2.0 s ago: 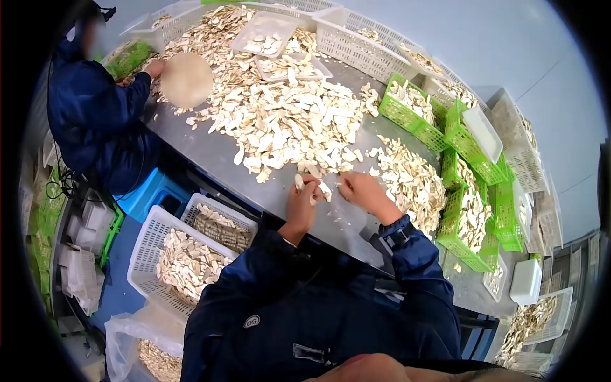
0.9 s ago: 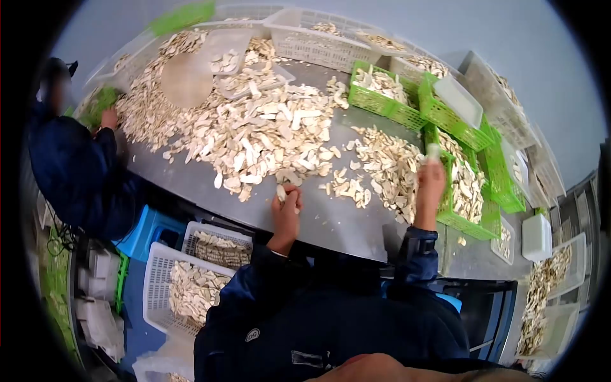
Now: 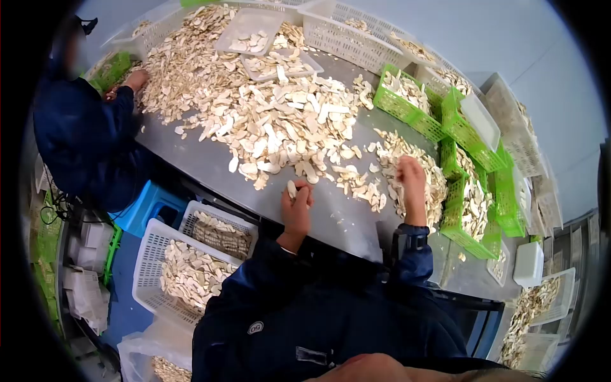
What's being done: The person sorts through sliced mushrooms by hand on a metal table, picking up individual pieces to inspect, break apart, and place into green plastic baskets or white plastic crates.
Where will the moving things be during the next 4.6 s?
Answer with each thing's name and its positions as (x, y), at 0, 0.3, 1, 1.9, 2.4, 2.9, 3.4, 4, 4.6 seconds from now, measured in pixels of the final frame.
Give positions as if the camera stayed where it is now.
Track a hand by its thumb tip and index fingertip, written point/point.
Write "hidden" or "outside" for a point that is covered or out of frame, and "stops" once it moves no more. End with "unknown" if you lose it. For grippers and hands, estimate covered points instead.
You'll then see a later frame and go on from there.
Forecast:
left hand: (305, 188)/(306, 186) (307, 187)/(309, 187) (309, 187)/(310, 187) (309, 187)/(310, 185) (286, 190)/(292, 181) (296, 188)/(294, 173) (298, 189)/(294, 174) (295, 182)/(297, 174) (304, 174)/(302, 160)
right hand: (401, 161)/(396, 161) (352, 173)/(352, 167) (419, 150)/(412, 148) (345, 172)/(346, 155) (306, 180)/(317, 173) (322, 181)/(324, 181) (312, 156)/(316, 158) (327, 170)/(328, 171) (321, 157)/(328, 162)

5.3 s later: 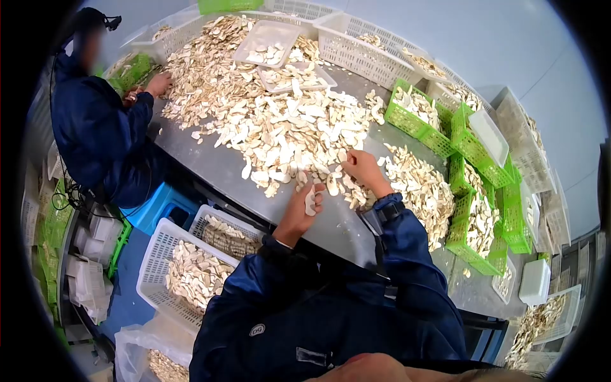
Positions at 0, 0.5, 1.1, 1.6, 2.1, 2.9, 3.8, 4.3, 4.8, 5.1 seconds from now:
handful of mushroom slices: (311, 201) (311, 200) (310, 200) (310, 202) (310, 203) (311, 203) (204, 277) hidden hidden hidden
curved white mushroom slice: hidden (359, 135) (418, 155) (475, 177) hidden hidden hidden hidden hidden hidden
narrow mushroom slice: hidden hidden hidden hidden hidden hidden (314, 186) (321, 188) (328, 182) (326, 179)
left hand: (309, 183)/(309, 174) (308, 182)/(309, 174) (307, 184)/(312, 173) (306, 185)/(312, 175) (308, 185)/(313, 177) (310, 186)/(314, 180) (194, 275)/(200, 272) (285, 189)/(273, 171) (333, 192)/(330, 174) (326, 186)/(321, 171)
right hand: (345, 164)/(352, 164) (350, 137)/(356, 139) (420, 162)/(413, 158) (479, 175)/(476, 173) (464, 161)/(462, 156) (329, 173)/(329, 168) (316, 191)/(314, 188) (324, 183)/(320, 182) (329, 177)/(321, 176) (330, 183)/(324, 177)

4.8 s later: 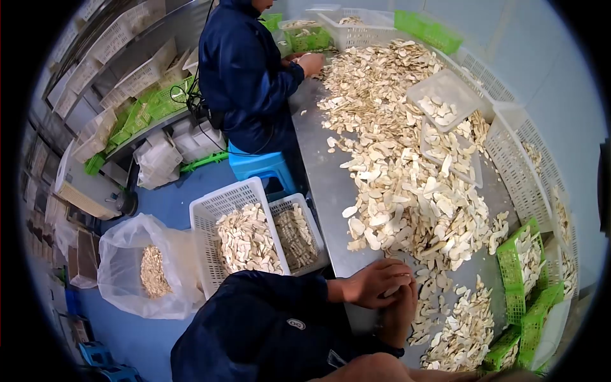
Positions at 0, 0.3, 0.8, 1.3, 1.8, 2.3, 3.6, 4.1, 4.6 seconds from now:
left hand: (398, 294)/(410, 281) (399, 284)/(406, 270) (396, 286)/(403, 273) (394, 279)/(401, 269) (397, 290)/(409, 272) (398, 292)/(410, 274) (398, 289)/(408, 267) stops

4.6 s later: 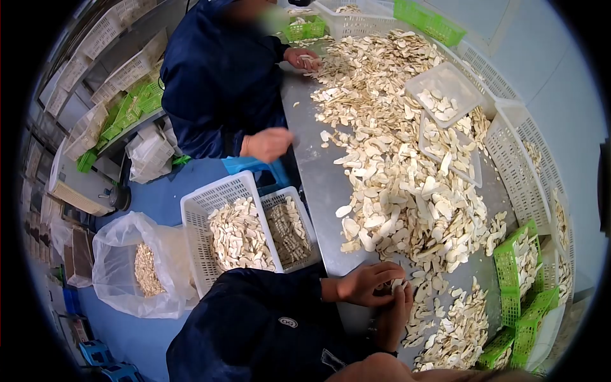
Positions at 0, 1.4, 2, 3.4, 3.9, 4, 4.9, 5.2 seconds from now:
translucent ribbed plastic tray: hidden hidden (474, 364) (474, 364) (485, 334) (485, 332) (490, 329) (499, 336)
left hand: (393, 295)/(403, 274) (392, 295)/(403, 278) (389, 297)/(401, 282) (428, 335)/(449, 318) (416, 332)/(433, 322) (415, 325)/(430, 317) (425, 320)/(444, 304) (420, 315)/(438, 300)
right hand: (399, 286)/(397, 277) (403, 285)/(398, 276) (408, 289)/(403, 286) (449, 351)/(461, 349) (454, 347)/(463, 343) (454, 345)/(462, 340) (453, 343)/(460, 338) (495, 351)/(505, 346)

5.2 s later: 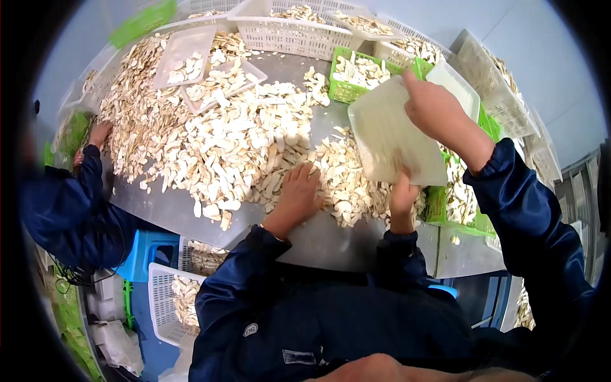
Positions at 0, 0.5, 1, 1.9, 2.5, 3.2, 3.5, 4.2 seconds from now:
translucent ribbed plastic tray: (396, 134) (413, 126) (427, 122) (424, 121) (365, 142) (361, 155) (354, 142) (354, 142)
left hand: (322, 196)/(318, 172) (316, 199)/(314, 175) (313, 204)/(311, 181) (310, 218)/(309, 195) (307, 236)/(306, 213) (319, 246)/(320, 227) (322, 245)/(322, 227) (319, 244)/(317, 228)
right hand: (410, 144)/(414, 132) (447, 96)/(449, 84) (465, 101)/(467, 84) (460, 105)/(458, 87) (373, 157)/(380, 152) (367, 166)/(380, 160) (363, 165)/(373, 158) (403, 148)/(387, 129)

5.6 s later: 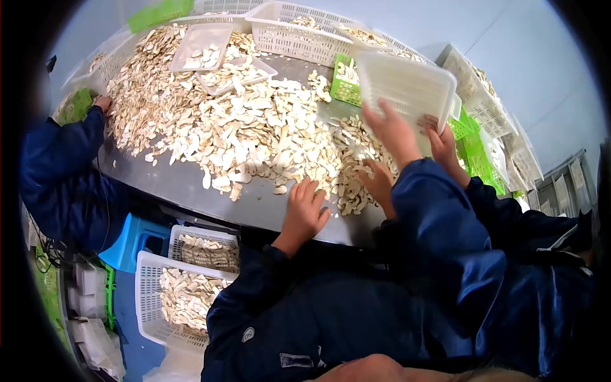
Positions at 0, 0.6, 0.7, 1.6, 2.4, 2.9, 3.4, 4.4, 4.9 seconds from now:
thin mushroom slice: hidden hidden hidden hidden (364, 180) (358, 167) (347, 173) (391, 172) (401, 163)
left hand: (329, 210)/(325, 190) (325, 205)/(322, 187) (324, 208)/(322, 190) (320, 204)/(319, 189) (320, 203)/(319, 189) (319, 204)/(319, 188) (332, 195)/(334, 181) (387, 167)/(392, 164) (386, 170)/(394, 166)
right hand: (413, 139)/(409, 129) (461, 123)/(454, 114) (419, 147)/(421, 132) (367, 179)/(370, 173) (360, 181)/(363, 178) (357, 172)/(357, 165) (351, 174)/(344, 177) (392, 175)/(388, 170) (414, 161)/(409, 158)

